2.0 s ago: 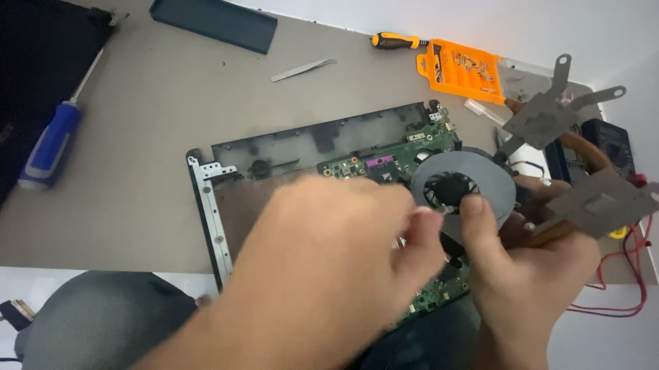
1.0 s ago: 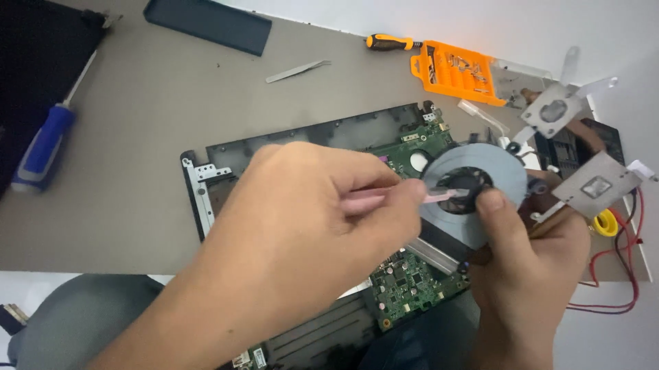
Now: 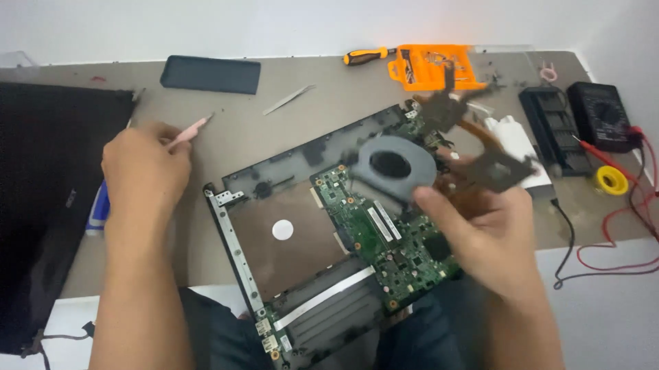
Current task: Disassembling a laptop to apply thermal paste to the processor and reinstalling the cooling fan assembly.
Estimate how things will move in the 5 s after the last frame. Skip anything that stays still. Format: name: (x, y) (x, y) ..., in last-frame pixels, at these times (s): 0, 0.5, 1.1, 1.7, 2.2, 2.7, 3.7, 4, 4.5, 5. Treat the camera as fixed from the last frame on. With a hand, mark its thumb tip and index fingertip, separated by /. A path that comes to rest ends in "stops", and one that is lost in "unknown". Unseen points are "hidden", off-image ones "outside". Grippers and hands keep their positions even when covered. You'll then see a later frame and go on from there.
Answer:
cooling fan and heatsink assembly: (427, 164) (400, 184) (395, 220) (393, 230) (432, 196) (393, 205) (421, 242) (411, 239) (417, 245) (409, 239)
small pink brush: (185, 136) (184, 141) (184, 141) (184, 141) (184, 141) (178, 123) (414, 204) (403, 210) (408, 224) (396, 217)
left hand: (181, 145)/(183, 136) (355, 146)/(363, 164) (369, 167)/(329, 215) (181, 124)/(177, 130) (74, 134)/(76, 142) (183, 134)/(166, 144) (397, 231)/(439, 182) (388, 226)/(388, 203) (392, 230)/(399, 218) (378, 227)/(380, 215)
right hand: (423, 196)/(435, 161) (423, 200)/(418, 165) (443, 199)/(414, 184) (444, 180)/(433, 222) (478, 170)/(466, 182) (418, 198)/(417, 170) (422, 208)/(409, 178) (416, 212)/(420, 222) (418, 219)/(405, 198) (429, 213)/(403, 198)

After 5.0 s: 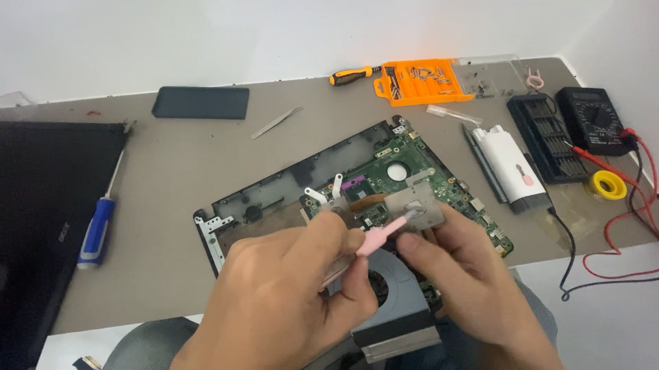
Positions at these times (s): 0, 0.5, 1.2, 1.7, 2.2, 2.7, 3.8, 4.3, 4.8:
cooling fan and heatsink assembly: (389, 263) (387, 260) (381, 264) (385, 271) (384, 274) (391, 275) (394, 275) (395, 276) (399, 274)
small pink brush: (369, 244) (367, 246) (371, 239) (376, 225) (368, 229) stops
left hand: (348, 256)/(347, 244) (354, 260)/(349, 242) (336, 256)/(378, 220) (368, 230)/(368, 228) (357, 226)/(358, 230) (360, 230)/(361, 236) (355, 225)/(357, 232) (360, 231)/(363, 239) (356, 232)/(363, 237)
right hand: (406, 235)/(382, 220) (421, 217)/(390, 222) (413, 225)/(381, 229) (398, 232)/(379, 234) (397, 229)/(383, 237) (398, 232)/(390, 244) (406, 232)/(389, 238) (406, 234)/(392, 241) (411, 232)/(397, 242)

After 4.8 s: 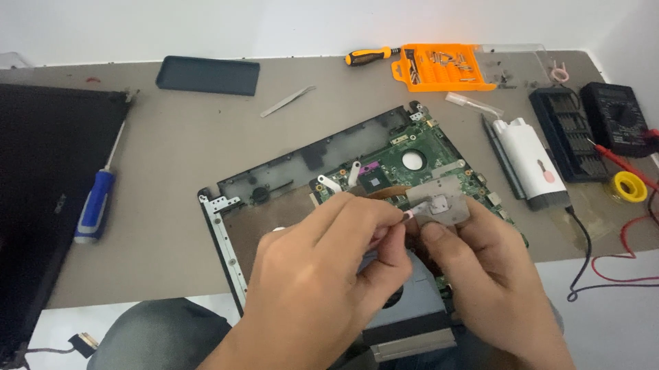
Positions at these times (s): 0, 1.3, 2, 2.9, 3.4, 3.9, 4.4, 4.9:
cooling fan and heatsink assembly: (416, 269) (415, 266) (379, 215) (366, 208) (374, 212) (401, 234) (396, 237) (426, 233)
small pink brush: (391, 225) (409, 228) (411, 222) (400, 219) (402, 232) (359, 200) (351, 204) (385, 223)
left hand: (381, 224)/(390, 230) (400, 245)/(404, 223) (407, 247)/(406, 222) (400, 236)/(398, 223) (399, 241)/(390, 246) (358, 215)/(359, 223) (345, 222)/(349, 228) (383, 247)/(390, 244)
right hand: (432, 226)/(415, 236) (430, 228)/(406, 217) (435, 227)/(413, 204) (418, 229)/(406, 207) (425, 231)/(415, 204) (445, 240)/(431, 216) (440, 248)/(426, 227) (443, 246)/(418, 234)

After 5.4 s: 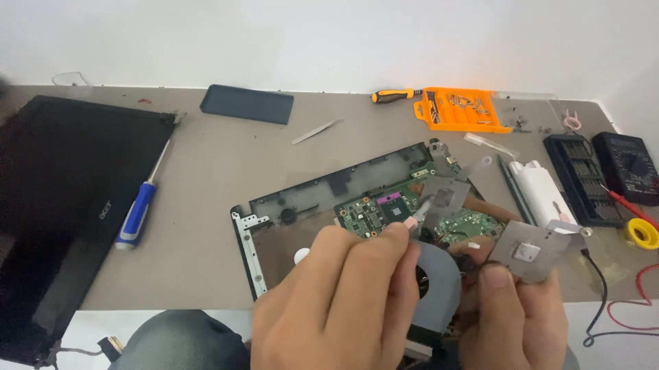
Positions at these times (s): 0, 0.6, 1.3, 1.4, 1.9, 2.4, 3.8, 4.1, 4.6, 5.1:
cooling fan and heatsink assembly: (445, 259) (439, 262) (433, 269) (435, 269) (436, 266) (434, 264) (440, 265) (435, 265) (435, 265) (433, 255)
small pink brush: (409, 224) (412, 235) (405, 232) (410, 236) (410, 233) (402, 230) (408, 240) (397, 230) (396, 229) (350, 248)
left hand: (411, 238)/(401, 242) (405, 247)/(405, 250) (397, 239)/(396, 250) (397, 243)/(399, 249) (401, 241)/(402, 249) (395, 237)/(394, 247) (397, 246)/(396, 246) (394, 238)/(392, 244) (390, 242)/(387, 242) (367, 247)/(382, 231)
right hand: (488, 264)/(473, 221) (489, 271)/(472, 234) (477, 274)/(464, 256) (478, 274)/(468, 255) (484, 274)/(477, 253) (482, 273)/(462, 252) (483, 277)/(476, 233) (483, 277)/(468, 233) (485, 277)/(474, 241) (488, 266)/(471, 242)

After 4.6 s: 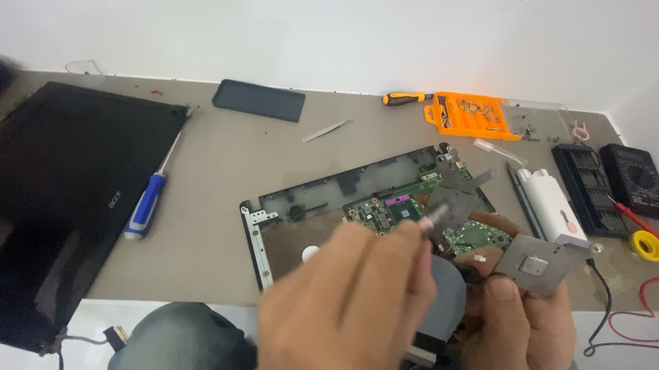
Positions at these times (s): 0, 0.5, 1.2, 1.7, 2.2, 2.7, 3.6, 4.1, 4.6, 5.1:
cooling fan and heatsink assembly: (448, 265) (445, 255) (438, 258) (440, 254) (442, 259) (435, 258) (436, 256) (435, 254) (439, 254) (439, 247)
small pink brush: (423, 225) (376, 242) (426, 207) (404, 206) (403, 207) (401, 206) (401, 214) (407, 214) (412, 219) (420, 225)
left hand: (418, 237)/(412, 238) (393, 242)/(408, 227) (385, 220)/(421, 206) (378, 215)/(404, 204) (377, 217)/(404, 206) (373, 214)/(399, 203) (372, 218)/(400, 204) (372, 223)/(405, 204) (376, 227)/(413, 212) (410, 233)/(431, 215)
right hand: (500, 278)/(487, 243) (501, 268)/(483, 244) (497, 257)/(472, 237) (494, 251)/(465, 226) (495, 253)/(469, 235) (492, 253)/(467, 231) (492, 252)/(469, 223) (492, 251)/(470, 228) (496, 252)/(476, 231) (485, 236)/(523, 172)

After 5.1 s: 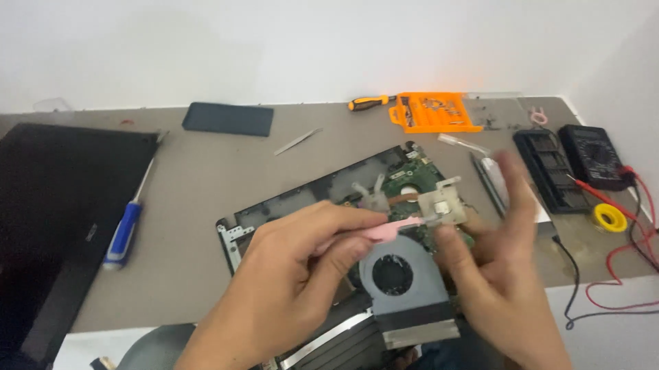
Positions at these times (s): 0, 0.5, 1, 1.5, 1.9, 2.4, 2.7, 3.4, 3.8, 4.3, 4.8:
cooling fan and heatsink assembly: (406, 248) (398, 252) (421, 251) (431, 251) (427, 247) (432, 258) (434, 262) (426, 259) (436, 261) (449, 250) (456, 252)
small pink brush: (373, 232) (358, 240) (348, 220) (344, 216) (349, 215) (348, 216) (354, 217) (350, 211) (355, 214) (356, 218) (385, 228)
left hand: (363, 241)/(383, 221) (355, 237)/(376, 239) (341, 232)/(353, 213) (346, 227)/(354, 213) (346, 223)/(358, 212) (331, 221)/(349, 208) (330, 222)/(348, 213) (333, 216)/(347, 207) (335, 219)/(348, 213) (338, 223)/(352, 210) (366, 237)/(374, 223)
right hand: (444, 233)/(473, 169) (441, 235)/(424, 245) (525, 203)/(484, 215) (538, 202)/(498, 216) (503, 206)/(491, 174) (468, 223)/(463, 200) (468, 225)/(467, 195) (466, 224)/(463, 199) (471, 223)/(470, 195) (488, 218)/(492, 195) (504, 220)/(517, 193)

